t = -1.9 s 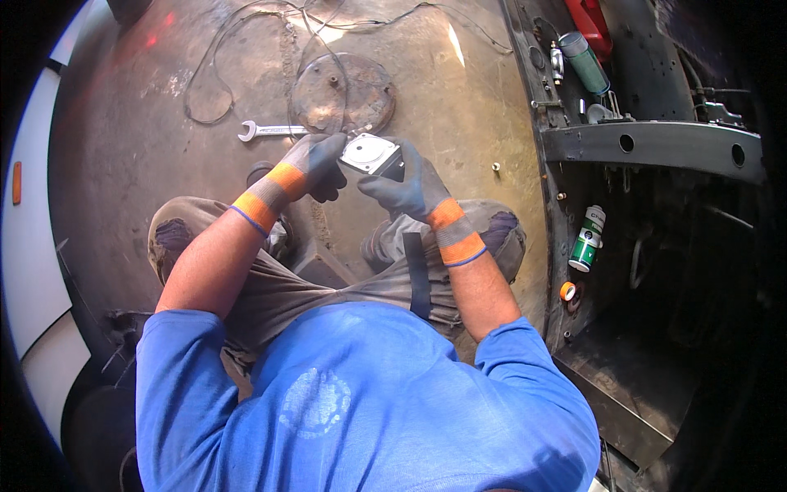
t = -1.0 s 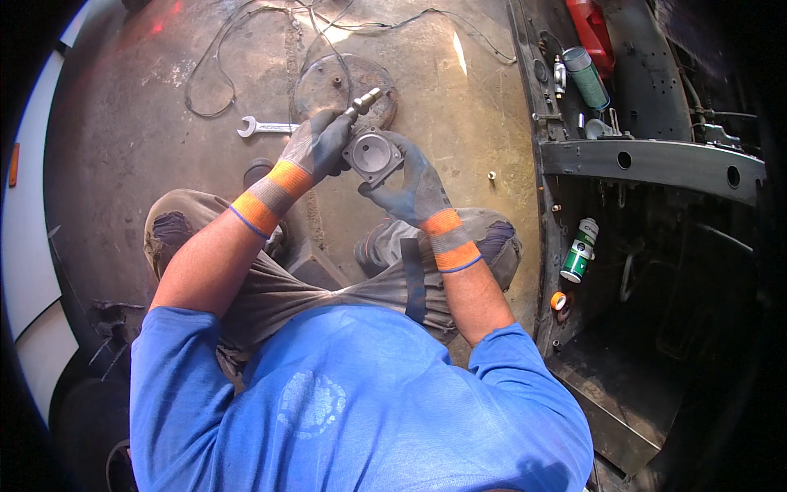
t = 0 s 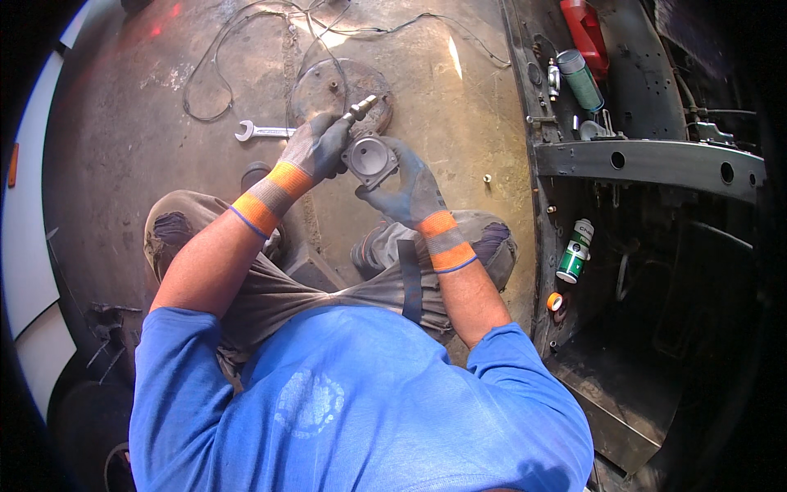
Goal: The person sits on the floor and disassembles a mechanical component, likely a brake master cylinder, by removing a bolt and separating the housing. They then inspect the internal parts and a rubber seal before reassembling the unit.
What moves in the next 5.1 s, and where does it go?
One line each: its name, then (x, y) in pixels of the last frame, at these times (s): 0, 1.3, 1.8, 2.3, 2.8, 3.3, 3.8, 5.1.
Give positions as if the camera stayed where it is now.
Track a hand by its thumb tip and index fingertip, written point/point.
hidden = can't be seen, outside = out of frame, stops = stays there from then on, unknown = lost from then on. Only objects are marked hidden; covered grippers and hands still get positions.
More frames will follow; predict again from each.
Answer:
square aluminum valve housing: (370, 161) (376, 159) (375, 156) (378, 157) (377, 170) (374, 188) (397, 159) (429, 153)
metal T-fitting with brass tip: (353, 116) (350, 135) (355, 123) (359, 111) (378, 113) (407, 140) (440, 147) (480, 169)
left hand: (347, 119)/(349, 127) (350, 135)/(348, 151) (344, 134)/(347, 151) (354, 118)/(358, 115) (365, 121)/(371, 128) (389, 137)/(391, 129) (364, 144)/(360, 146) (396, 182)/(406, 151)
right hand: (363, 190)/(379, 141) (372, 181)/(382, 159) (374, 176)/(381, 157) (363, 191)/(389, 131) (420, 153)/(408, 129) (396, 153)/(354, 157) (412, 141)/(397, 142) (464, 135)/(431, 133)

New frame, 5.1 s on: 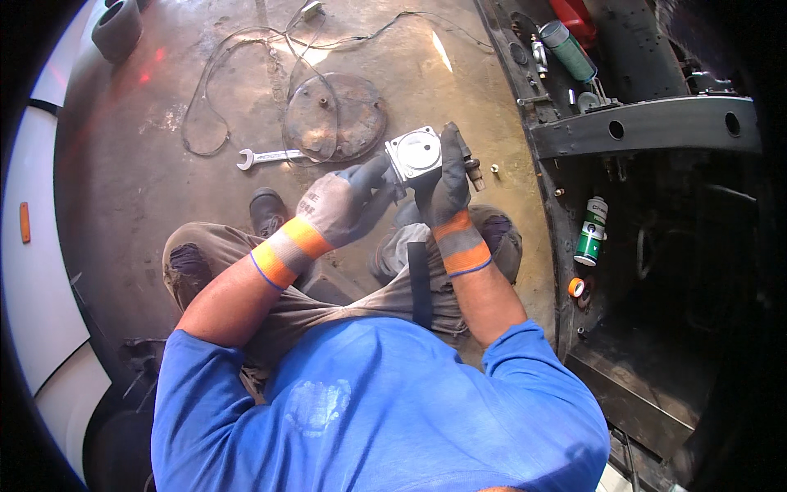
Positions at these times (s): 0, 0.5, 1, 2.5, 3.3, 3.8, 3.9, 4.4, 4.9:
square aluminum valve housing: (414, 157) (403, 154) (386, 153) (387, 155) (379, 143) (366, 149) (363, 152) (429, 162) (423, 173)
metal T-fitting with brass tip: (470, 165) (457, 158) (425, 160) (422, 154) (390, 141) (375, 145) (374, 145) (479, 168) (460, 150)
left hand: (386, 192)/(391, 159) (378, 185)/(378, 171) (371, 182)/(378, 169) (374, 172)/(382, 144) (371, 160)/(360, 131) (361, 153)/(350, 143) (358, 165)/(355, 148) (342, 113)/(349, 132) (396, 163)/(376, 129)
right hand: (447, 132)/(415, 136) (431, 133)/(408, 131) (395, 141)/(400, 132) (396, 135)/(401, 139) (385, 136)/(392, 131) (376, 140)/(399, 130) (371, 141)/(390, 133) (471, 142)/(451, 124) (465, 136)/(431, 131)

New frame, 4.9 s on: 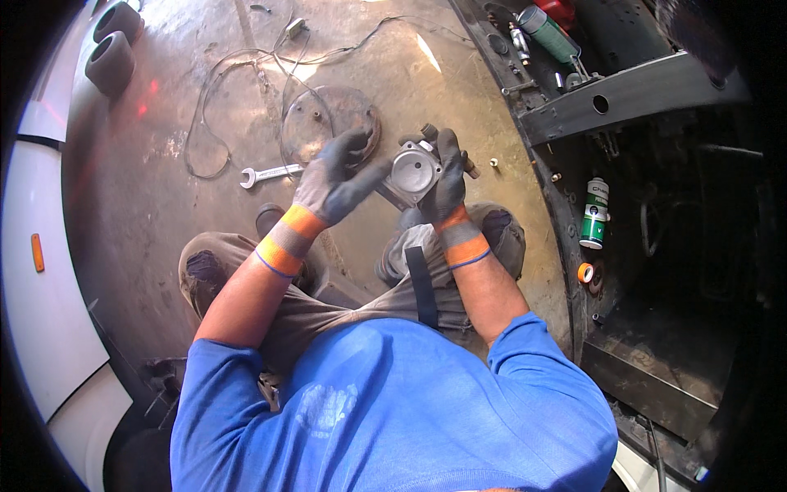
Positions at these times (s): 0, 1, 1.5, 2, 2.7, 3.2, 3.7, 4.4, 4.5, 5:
square aluminum valve housing: (413, 173) (412, 168) (390, 163) (410, 158) (368, 194) (427, 206) (419, 191) (416, 203) (413, 198) (390, 186)
metal T-fitting with brass tip: (448, 146) (446, 146) (432, 144) (425, 117) (341, 167) (392, 211) (389, 196) (387, 224) (388, 195) (353, 180)
left hand: (384, 165)/(363, 136) (360, 159)/(361, 146) (399, 202)/(375, 146) (381, 181)/(379, 153) (353, 162)/(337, 175) (387, 228)/(395, 174) (391, 189)/(380, 195) (383, 235)/(388, 190) (386, 215)/(378, 184) (345, 186)/(340, 152)
right hand: (450, 132)/(418, 131) (464, 133)/(420, 130) (440, 135)/(402, 120) (409, 162)/(393, 142) (361, 210)/(370, 173) (423, 223)/(417, 176) (409, 205)/(410, 159) (417, 222)/(410, 187) (407, 219)/(407, 180) (389, 204)/(390, 165)

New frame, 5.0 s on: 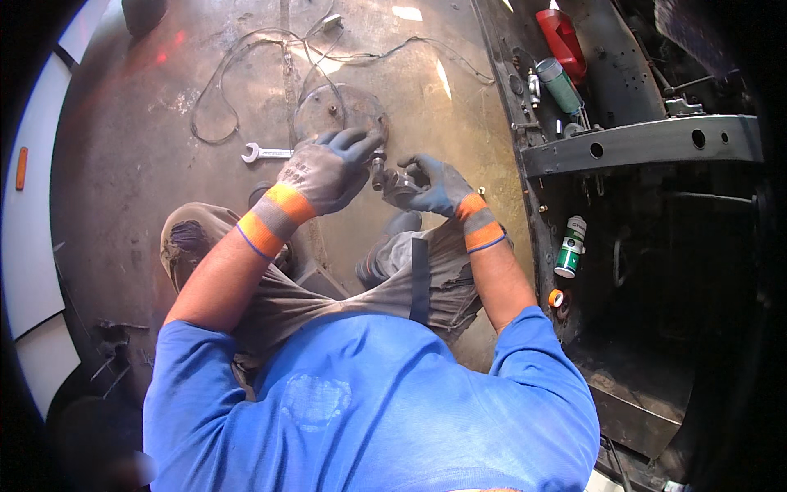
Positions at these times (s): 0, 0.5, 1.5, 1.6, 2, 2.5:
square aluminum valve housing: (401, 186) (404, 182) (406, 179) (405, 178) (413, 184) (425, 182)
metal T-fitting with brass tip: (378, 169) (376, 190) (367, 164) (365, 162) (362, 156) (366, 164)
left hand: (369, 173)/(371, 141) (377, 173)/(366, 191) (374, 152)/(372, 178) (371, 151)/(371, 178) (360, 144)/(370, 163) (371, 161)/(371, 168)
right hand: (398, 201)/(403, 167) (398, 193)/(403, 151) (398, 194)/(407, 147) (399, 194)/(408, 147) (401, 197)/(421, 147) (411, 182)/(437, 139)

